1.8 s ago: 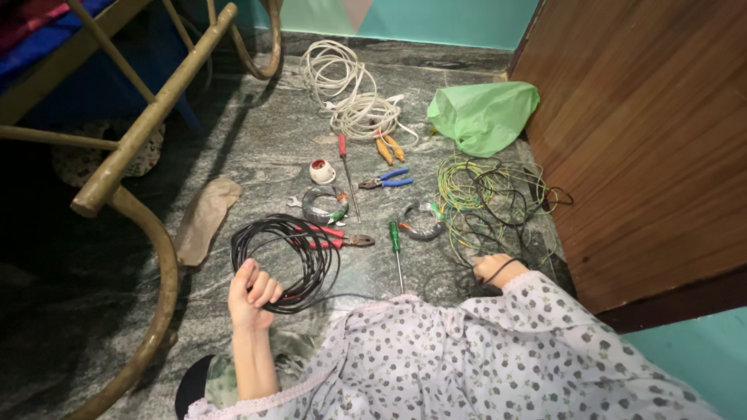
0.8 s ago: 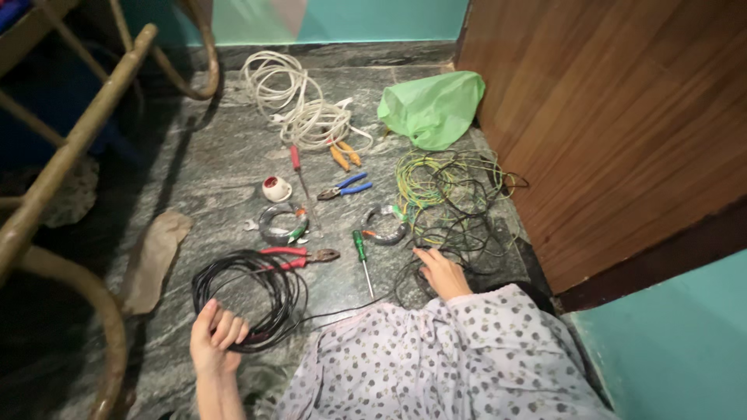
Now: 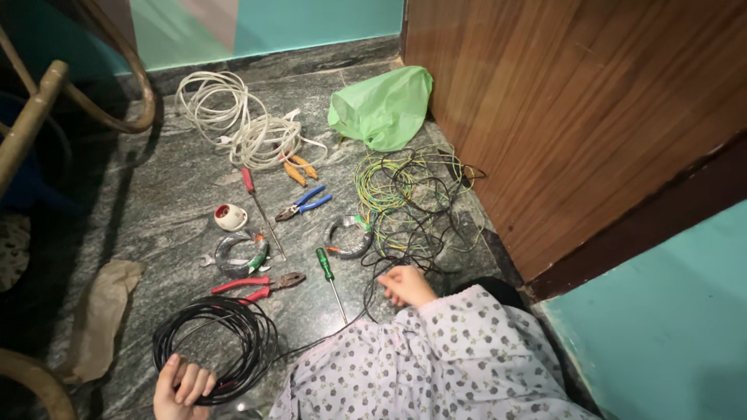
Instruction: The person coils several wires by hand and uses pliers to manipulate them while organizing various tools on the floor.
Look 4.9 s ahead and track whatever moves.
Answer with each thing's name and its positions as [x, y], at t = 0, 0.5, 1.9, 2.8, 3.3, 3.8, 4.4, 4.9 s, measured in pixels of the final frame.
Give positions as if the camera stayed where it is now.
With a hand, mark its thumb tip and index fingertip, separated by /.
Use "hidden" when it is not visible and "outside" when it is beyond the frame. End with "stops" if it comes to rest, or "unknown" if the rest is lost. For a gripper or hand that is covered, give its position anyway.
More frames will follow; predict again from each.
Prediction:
coiled black cable: [216, 348] [214, 347] [173, 361] [180, 360] [177, 362] [176, 358] [163, 359] [113, 387]
left hand: [173, 356]/[172, 384] [170, 357]/[169, 387] [131, 377]/[133, 406] [134, 372]/[137, 402] [131, 376]/[136, 405] [128, 373]/[132, 401] [121, 376]/[128, 404] [64, 415]/outside
right hand: [379, 280]/[384, 284] [381, 268]/[382, 252] [414, 253]/[400, 245] [392, 283]/[399, 287] [358, 235]/[344, 217] [363, 239]/[360, 236] [379, 162]/[376, 164] [472, 193]/[463, 169]

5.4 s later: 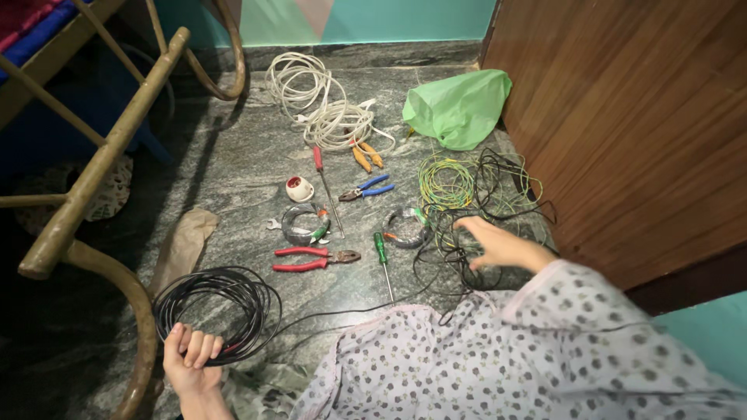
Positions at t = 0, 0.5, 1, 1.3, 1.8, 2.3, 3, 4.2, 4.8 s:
coiled black cable: [216, 315] [216, 318] [205, 315] [195, 330] [231, 311] [272, 297] [314, 244] [301, 273] [264, 272]
left hand: [174, 326]/[180, 350] [176, 329]/[180, 354] [164, 332]/[168, 358] [151, 346]/[158, 368] [193, 317]/[196, 342] [239, 297]/[238, 321] [305, 227]/[287, 245] [265, 268]/[260, 289] [227, 274]/[226, 295]
right hand: [471, 268]/[455, 225] [467, 254]/[470, 246] [542, 66]/[568, 38] [534, 123]/[538, 106] [508, 171]/[502, 173] [403, 283]/[393, 261] [386, 290]/[382, 272] [406, 267]/[419, 269] [518, 151]/[540, 162]

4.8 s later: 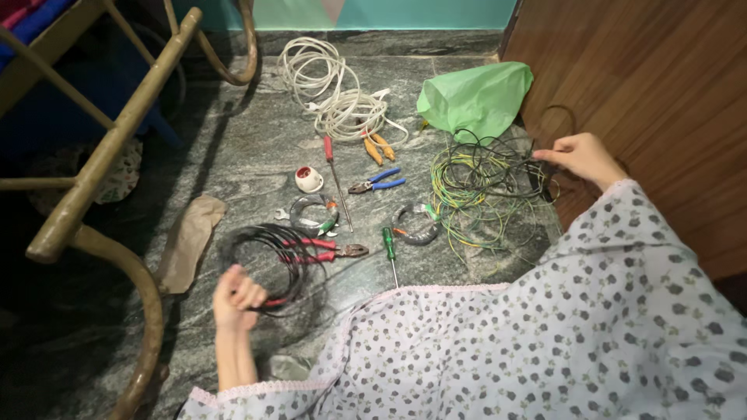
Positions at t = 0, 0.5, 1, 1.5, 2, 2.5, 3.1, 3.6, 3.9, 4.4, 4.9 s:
coiled black cable: [271, 268] [324, 266] [344, 264] [336, 263] [346, 275] [352, 257] [355, 280] [352, 265] [336, 260] [270, 251] [229, 260]
left hand: [233, 267]/[231, 288] [305, 259]/[305, 285] [309, 262]/[329, 277] [323, 266]/[319, 279] [333, 321]/[311, 314] [333, 274]/[337, 249] [351, 279]/[338, 251] [325, 262]/[313, 286] [313, 266]/[303, 294] [240, 265]/[237, 297] [183, 275]/[188, 304]
right hand: [538, 156]/[560, 169] [453, 186]/[436, 177] [359, 319]/[331, 300] [359, 342]/[345, 336] [360, 282]/[372, 211] [377, 241]/[373, 233] [376, 259]/[371, 250] [377, 242]/[370, 237] [394, 266]/[367, 216] [432, 253]/[425, 252] [553, 145]/[549, 156]

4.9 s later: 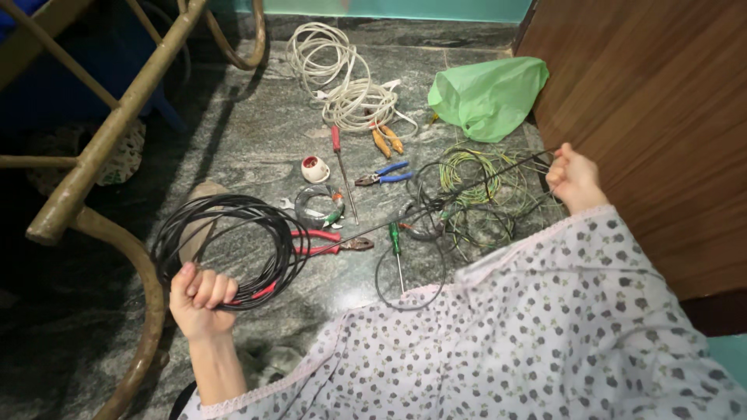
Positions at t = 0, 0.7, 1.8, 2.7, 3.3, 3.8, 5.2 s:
coiled black cable: [230, 251] [293, 244] [198, 263] [240, 247] [215, 263] [234, 248] [276, 254]
left hand: [182, 265]/[187, 295] [257, 250]/[255, 276] [158, 277]/[166, 304] [195, 262]/[201, 291] [167, 286]/[177, 320] [191, 263]/[197, 289] [222, 273]/[224, 302]
right hand: [566, 141]/[561, 152] [417, 238]/[415, 232] [598, 159]/[596, 159] [391, 253]/[392, 248] [488, 183]/[504, 172] [552, 187]/[556, 201] [359, 260]/[357, 247]

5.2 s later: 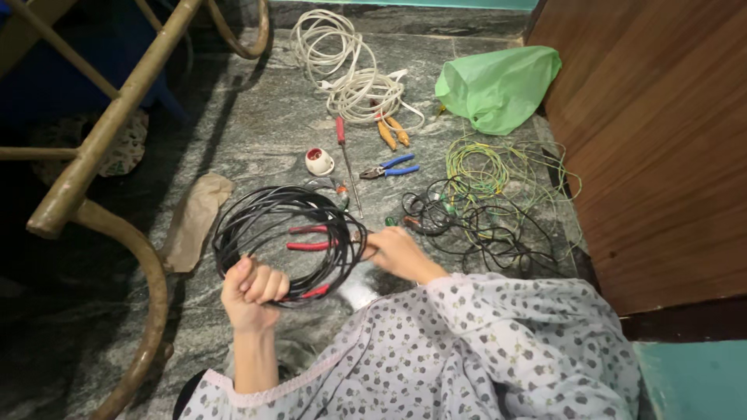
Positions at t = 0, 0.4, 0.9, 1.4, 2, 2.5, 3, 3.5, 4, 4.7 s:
coiled black cable: [287, 244] [143, 299] [123, 301] [192, 255] [182, 255] [159, 267] [217, 245] [312, 258] [177, 258] [319, 241]
left hand: [234, 262]/[235, 291] [74, 362]/[97, 403] [60, 343]/[76, 387] [143, 272]/[150, 298] [140, 269]/[146, 291] [120, 283]/[128, 306] [177, 255]/[178, 284] [260, 269]/[252, 303] [120, 276]/[128, 309] [302, 238]/[296, 265]
right hand: [370, 252]/[368, 239] [513, 146]/[528, 150] [546, 151]/[557, 127] [612, 160]/[617, 127] [607, 130]/[605, 123] [627, 91]/[685, 31] [505, 210]/[495, 174] [353, 300]/[349, 288] [537, 181]/[539, 189] [452, 183]/[443, 139]

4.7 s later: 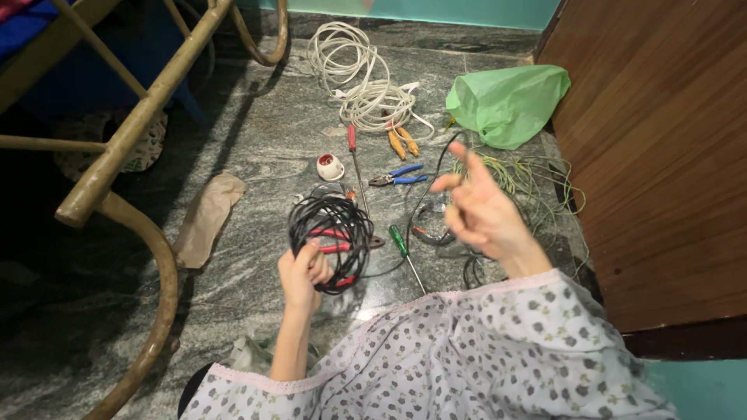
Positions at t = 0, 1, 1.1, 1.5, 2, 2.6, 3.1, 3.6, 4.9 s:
coiled black cable: [330, 241] [372, 260] [371, 259] [361, 252] [374, 258] [389, 280] [401, 281] [402, 311] [398, 291]
left hand: [313, 239]/[306, 265] [295, 249]/[338, 270] [293, 253]/[335, 271] [333, 263]/[327, 280] [328, 264]/[322, 279] [344, 275]/[337, 288] [360, 286]/[378, 277] [408, 322]/[395, 262] [370, 280]/[366, 285]
right hand: [460, 188]/[452, 147] [384, 297]/[340, 269] [383, 311]/[338, 287] [374, 312]/[367, 318] [427, 278]/[432, 226] [412, 278]/[414, 234] [431, 252]/[438, 266] [403, 309]/[405, 302] [422, 266]/[425, 268]

